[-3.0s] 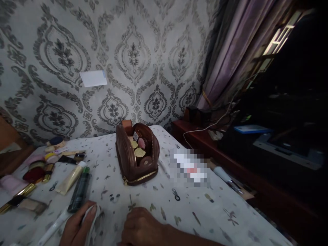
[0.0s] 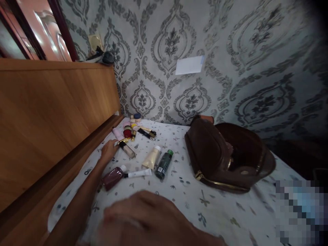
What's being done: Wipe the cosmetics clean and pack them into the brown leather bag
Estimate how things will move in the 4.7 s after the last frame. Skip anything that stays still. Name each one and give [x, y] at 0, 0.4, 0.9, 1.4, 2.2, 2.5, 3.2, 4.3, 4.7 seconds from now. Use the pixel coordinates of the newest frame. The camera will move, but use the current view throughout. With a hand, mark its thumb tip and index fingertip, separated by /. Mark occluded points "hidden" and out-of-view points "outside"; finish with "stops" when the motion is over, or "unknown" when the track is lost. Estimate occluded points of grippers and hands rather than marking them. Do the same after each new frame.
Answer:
red-lidded jar: [128, 133] [128, 133] [128, 133] [127, 132] [123, 134] [122, 137] stops
right hand: [110, 221]/[106, 219] [128, 156]/[130, 150] [129, 152]/[127, 147] [124, 135]/[131, 129] [126, 140]/[127, 133] [128, 141]/[125, 133] [126, 131]/[127, 131] [137, 126]/[139, 125] [137, 129]/[138, 127]

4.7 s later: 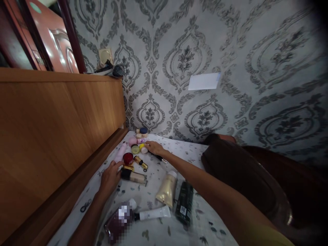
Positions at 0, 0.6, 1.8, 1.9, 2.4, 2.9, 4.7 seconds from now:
white wipe: [119, 168] [118, 167] [114, 149] [120, 142] [126, 137] [132, 132] outside
pink-lidded jar: [133, 141] [133, 141] [133, 141] [133, 141] hidden hidden [188, 220]
left hand: [119, 170]/[124, 165] [119, 170]/[124, 164] [120, 147]/[118, 150] [125, 142]/[124, 144] [138, 142]/[135, 139] [141, 135]/[136, 131] [211, 227]/[205, 224]
right hand: [144, 147]/[145, 144] [146, 146]/[144, 144] [214, 233]/[202, 224] [214, 232]/[202, 225] [216, 232]/[202, 225] [214, 233]/[202, 226] outside/[219, 220]

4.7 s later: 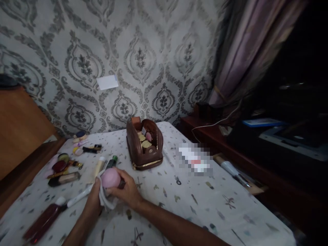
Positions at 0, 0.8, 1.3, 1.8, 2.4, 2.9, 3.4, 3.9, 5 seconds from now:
white wipe: [105, 197] [91, 200] [102, 191] [98, 201] [101, 204] [97, 205] [105, 199] [106, 202] hidden
pink-lidded jar: [111, 180] [105, 193] [111, 182] [107, 188] [109, 188] [108, 191] [112, 183] [116, 179] [119, 184]
left hand: [100, 173]/[111, 175] [94, 172]/[97, 184] [102, 180]/[106, 169] [92, 175]/[105, 178] [93, 178]/[107, 175] [91, 176]/[103, 178] [100, 179]/[108, 173] [108, 179]/[112, 175] [84, 134]/[80, 133]
right hand: [104, 192]/[111, 168] [97, 209]/[100, 181] [107, 184]/[108, 177] [108, 186]/[105, 183] [110, 179]/[106, 181] [97, 212]/[101, 188] [104, 194]/[110, 177] [111, 191]/[116, 175] [118, 191]/[118, 176]

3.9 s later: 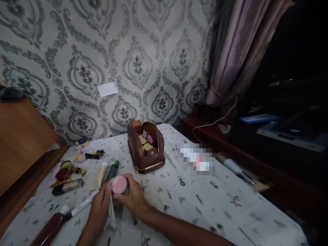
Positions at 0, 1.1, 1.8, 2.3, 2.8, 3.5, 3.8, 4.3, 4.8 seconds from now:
white wipe: [111, 208] hidden hidden hidden [111, 176] [102, 203] [119, 208] [111, 204] [102, 201]
pink-lidded jar: [120, 185] [123, 190] [121, 190] [119, 191] [117, 194] hidden hidden hidden [122, 190]
cream jar with navy lid: [83, 141] [84, 140] [87, 137] [105, 150] [122, 175] [116, 188] [120, 179] [123, 188] [111, 186]
left hand: [112, 184]/[116, 181] [86, 141]/[82, 140] [91, 134]/[85, 137] [108, 146]/[106, 145] [120, 174]/[119, 164] [110, 165]/[119, 170] [106, 177]/[113, 169] [120, 187]/[127, 175] [99, 169]/[111, 168]
right hand: [116, 197]/[120, 180] [123, 198]/[122, 182] unknown

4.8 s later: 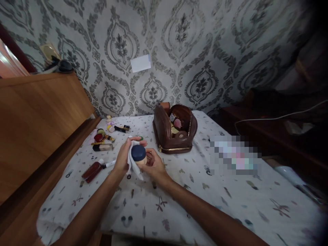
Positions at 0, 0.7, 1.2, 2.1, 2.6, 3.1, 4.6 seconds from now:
white wipe: [133, 163] [135, 163] [148, 165] [140, 165] [133, 163] [149, 173] [153, 168]
cream jar with navy lid: [139, 154] [142, 152] [146, 147] [142, 154] [141, 154] [160, 133] [167, 109]
left hand: [132, 137]/[140, 140] [129, 136]/[136, 144] [143, 153]/[137, 138] [142, 156]/[140, 145] [127, 142]/[138, 145] [147, 154]/[147, 163] [154, 155]/[152, 166]
right hand: [137, 165]/[142, 153] [138, 159]/[139, 151] [151, 144]/[140, 145] [141, 156]/[144, 149] [142, 160]/[141, 148] [156, 139]/[163, 123] [167, 108]/[169, 107]

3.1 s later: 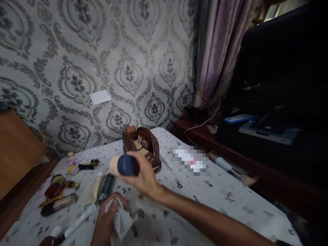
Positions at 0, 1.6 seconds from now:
white wipe: [121, 219] [124, 211]
cream jar with navy lid: [123, 165] [132, 134]
left hand: [116, 195]/[118, 204] [123, 192]/[124, 207]
right hand: [120, 174]/[125, 154] [132, 133]/[132, 132]

